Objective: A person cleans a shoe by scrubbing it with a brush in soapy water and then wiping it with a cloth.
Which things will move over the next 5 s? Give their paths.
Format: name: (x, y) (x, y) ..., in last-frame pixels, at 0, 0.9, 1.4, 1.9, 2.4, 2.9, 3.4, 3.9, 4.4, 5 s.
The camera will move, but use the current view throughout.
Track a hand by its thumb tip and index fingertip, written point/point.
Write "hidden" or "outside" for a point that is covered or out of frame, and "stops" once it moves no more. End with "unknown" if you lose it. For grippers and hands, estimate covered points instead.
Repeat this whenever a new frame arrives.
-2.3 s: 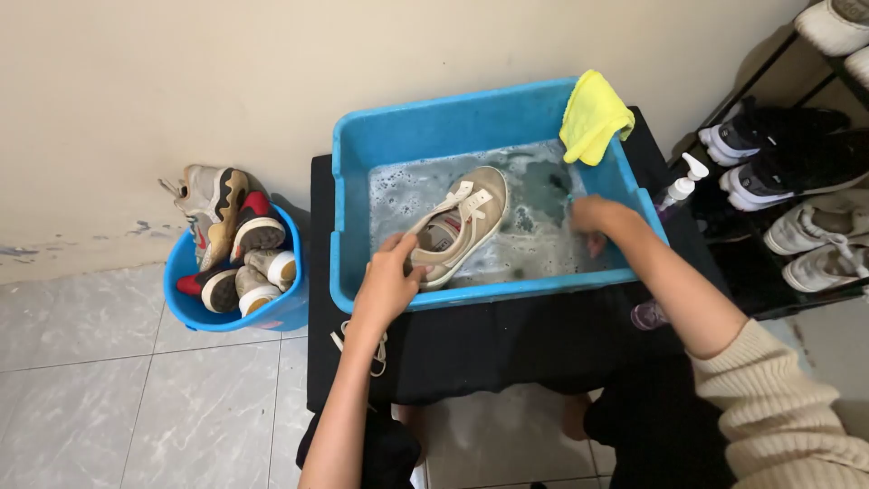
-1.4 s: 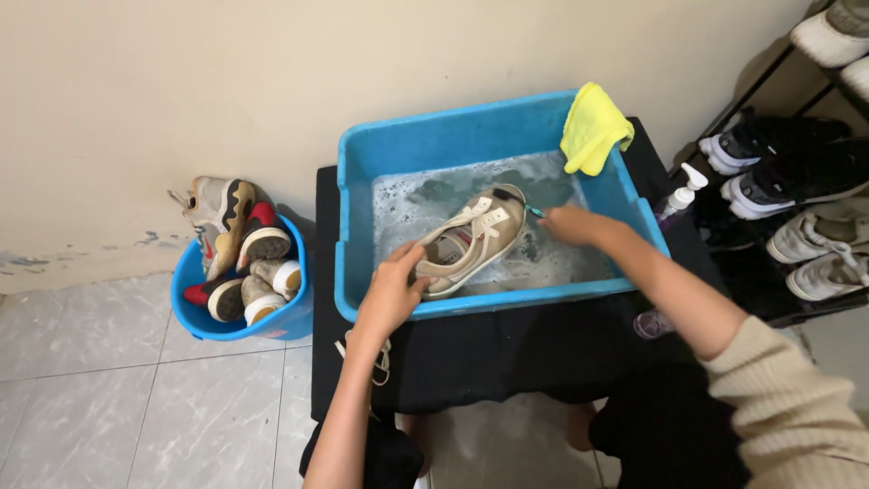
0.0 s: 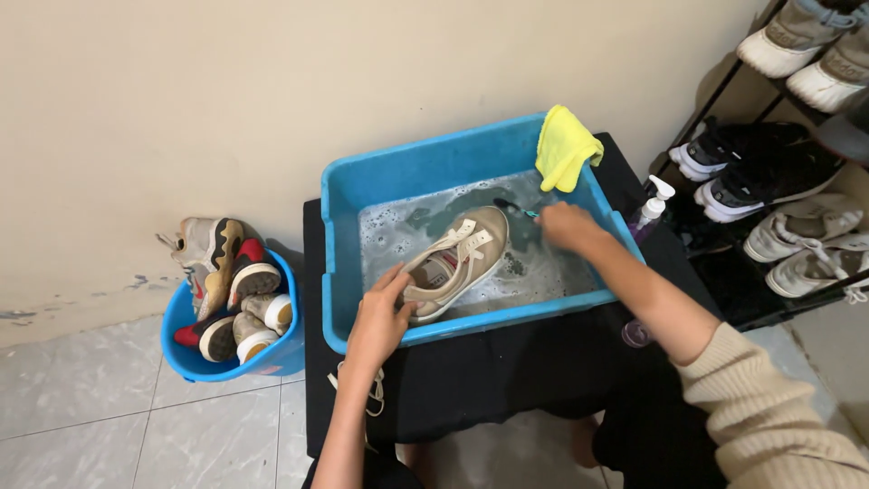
beige sneaker with white stripe: (456, 262) (448, 262) (447, 264) (449, 266) (441, 268) (433, 267) stops
teal and black brush: (530, 215) (512, 231) (526, 203) (544, 218) (521, 218) (513, 229) (530, 227) (506, 218) (541, 232) (492, 229)
left hand: (416, 303)/(415, 289) (418, 300)/(405, 287) (413, 303)/(402, 292) (425, 309)/(404, 302) (408, 289)/(388, 291) (396, 279)/(383, 280) (380, 275)/(373, 268) stops
right hand: (537, 222)/(549, 229) (523, 237)/(536, 252) (534, 213)/(547, 216) (560, 238)/(565, 256) (532, 230)/(546, 240) (520, 230)/(532, 249) (539, 242)/(562, 266) (519, 230)/(533, 245) (573, 272)/(572, 260) (509, 239)/(514, 245)

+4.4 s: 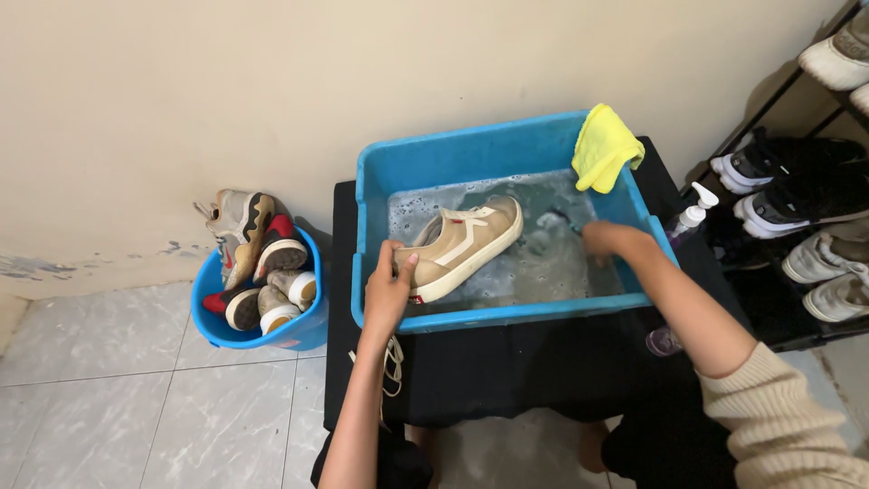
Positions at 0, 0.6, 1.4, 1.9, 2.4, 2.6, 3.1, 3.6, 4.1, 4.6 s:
beige sneaker with white stripe: (459, 249) (462, 249) (459, 246) (460, 248) (461, 248) (460, 248) (461, 247) (461, 255) (470, 258) (480, 247)
teal and black brush: (574, 228) (526, 221) (576, 236) (539, 212) (523, 234) (570, 208) (522, 230) (531, 216) (586, 208) (513, 230)
left hand: (414, 255)/(409, 247) (414, 254)/(410, 248) (413, 254)/(406, 249) (414, 255)/(407, 249) (414, 254)/(409, 250) (415, 256)/(409, 252) (422, 253)/(414, 246) (427, 258)/(417, 250) (432, 252)/(418, 262) (425, 242)/(423, 255)
right hand: (603, 271)/(603, 260) (543, 232)/(547, 239) (586, 250)/(596, 264) (554, 215)/(556, 233) (540, 241)/(539, 249) (574, 219)/(588, 227) (539, 237)/(541, 253) (544, 227)/(545, 224) (594, 228)/(598, 232) (538, 238)/(526, 246)

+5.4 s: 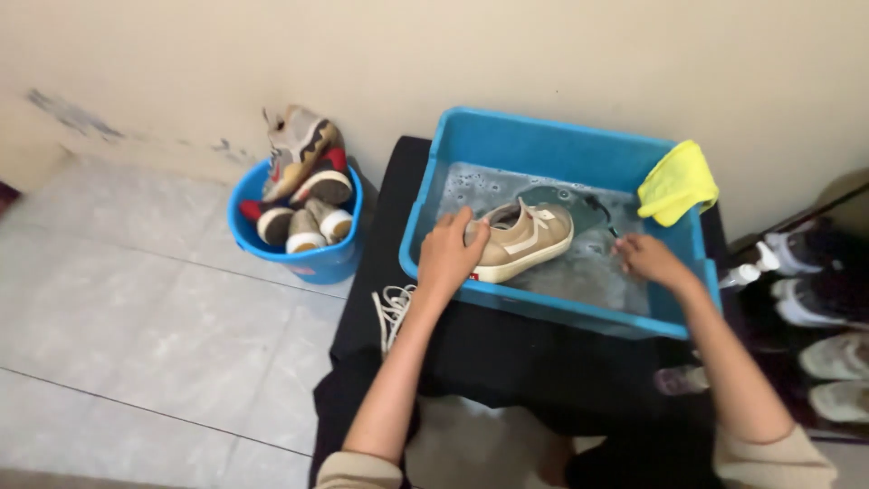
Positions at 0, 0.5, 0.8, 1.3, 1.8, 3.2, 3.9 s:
teal and black brush: (611, 228) (586, 231) (581, 229) (589, 229) (630, 215) (626, 223) (619, 235)
left hand: (487, 224)/(474, 226) (490, 222)/(480, 224) (489, 225)/(477, 229) (491, 225)/(478, 232) (488, 226)/(475, 228) (489, 223)/(472, 241) (497, 224)/(464, 242)
right hand: (612, 244)/(615, 259) (598, 240)/(590, 249) (596, 239)/(585, 243) (604, 242)/(595, 241) (631, 230)/(641, 240) (635, 244)/(640, 246) (634, 252)/(635, 259)

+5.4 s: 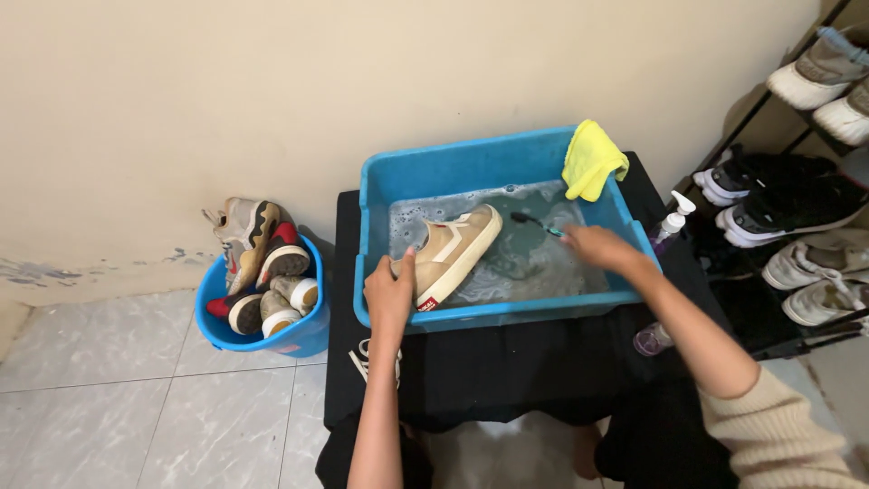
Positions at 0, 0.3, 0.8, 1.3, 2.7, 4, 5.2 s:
teal and black brush: (549, 230) (541, 234) (549, 239) (522, 236) (562, 230) (560, 219) (488, 257)
left hand: (412, 251)/(404, 273) (411, 251)/(405, 273) (409, 251)/(404, 271) (410, 251)/(404, 269) (413, 249)/(396, 260) (402, 249)/(413, 266) (406, 250)/(419, 256)
right hand: (564, 240)/(563, 235) (562, 254)/(555, 244) (570, 253)/(572, 263) (542, 243)/(538, 251) (583, 245)/(586, 250) (571, 241)/(579, 249) (508, 264)/(507, 254)

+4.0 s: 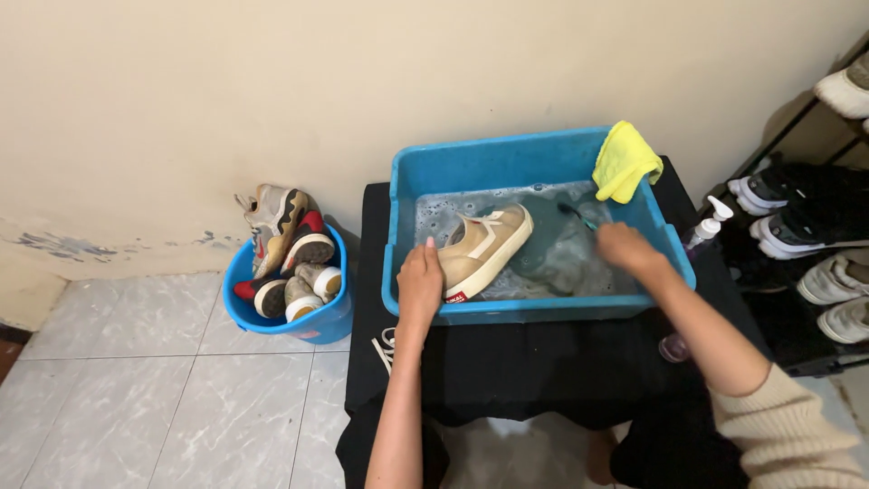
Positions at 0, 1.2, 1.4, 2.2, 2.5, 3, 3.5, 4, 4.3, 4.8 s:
beige sneaker with white stripe: (479, 250) (482, 248) (482, 249) (457, 254) (455, 258) (455, 257) (461, 258) (483, 259) stops
teal and black brush: (587, 221) (515, 254) (534, 230) (514, 256) (497, 251) (493, 248) (563, 208) (570, 228) (535, 262) (540, 239)
left hand: (431, 240)/(440, 257) (434, 241)/(445, 248) (442, 240)/(448, 247) (428, 232)/(441, 237) (416, 232)/(441, 232) (418, 234)/(443, 234) (443, 243)/(453, 247) (467, 241)/(485, 246) (447, 237)/(475, 241) (447, 235)/(476, 239)
right hand: (597, 244)/(604, 252) (535, 262)/(534, 252) (552, 243)/(557, 235) (535, 265)/(530, 246) (518, 259)/(523, 246) (514, 254)/(523, 247) (573, 224)/(585, 223) (590, 241)/(598, 253) (551, 269)/(554, 255) (556, 248)/(576, 247)

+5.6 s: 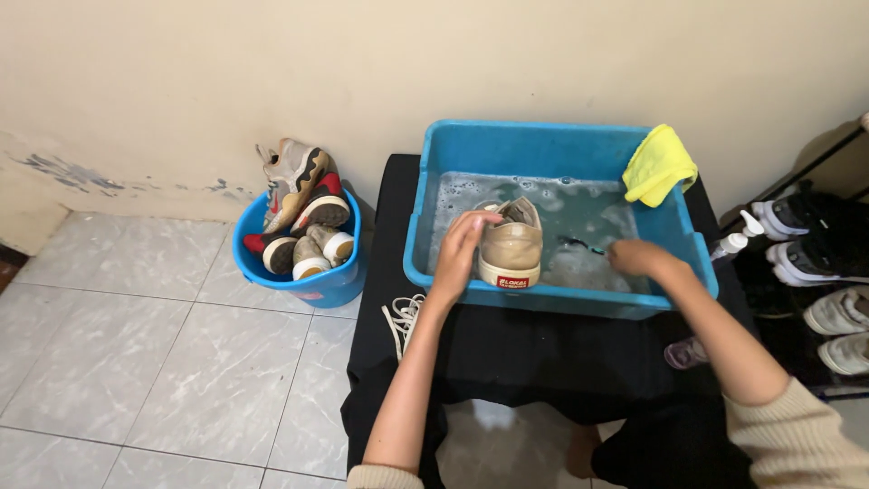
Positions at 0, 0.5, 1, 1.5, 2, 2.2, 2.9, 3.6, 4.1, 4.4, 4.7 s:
teal and black brush: (593, 249) (543, 252) (542, 240) (547, 239) (621, 236) (611, 253) (554, 236) (553, 246) (538, 189) (567, 210) (562, 214)
left hand: (479, 219)/(503, 221) (465, 208)/(497, 222) (466, 210)/(498, 226) (465, 210)/(497, 226) (477, 215)/(502, 224) (475, 214)/(502, 223) (472, 215)/(498, 224) (472, 215)/(498, 225) (484, 229)/(469, 233) (527, 239)/(471, 205) (523, 247)/(459, 194)
right hand: (611, 259)/(617, 260) (572, 258)/(580, 254) (572, 249)/(583, 251) (575, 251)/(583, 245) (638, 250)/(645, 253) (625, 256)/(636, 259) (577, 244)/(594, 243) (575, 254)/(592, 254) (524, 246)/(553, 226) (527, 242)/(551, 240) (551, 251)/(542, 239)

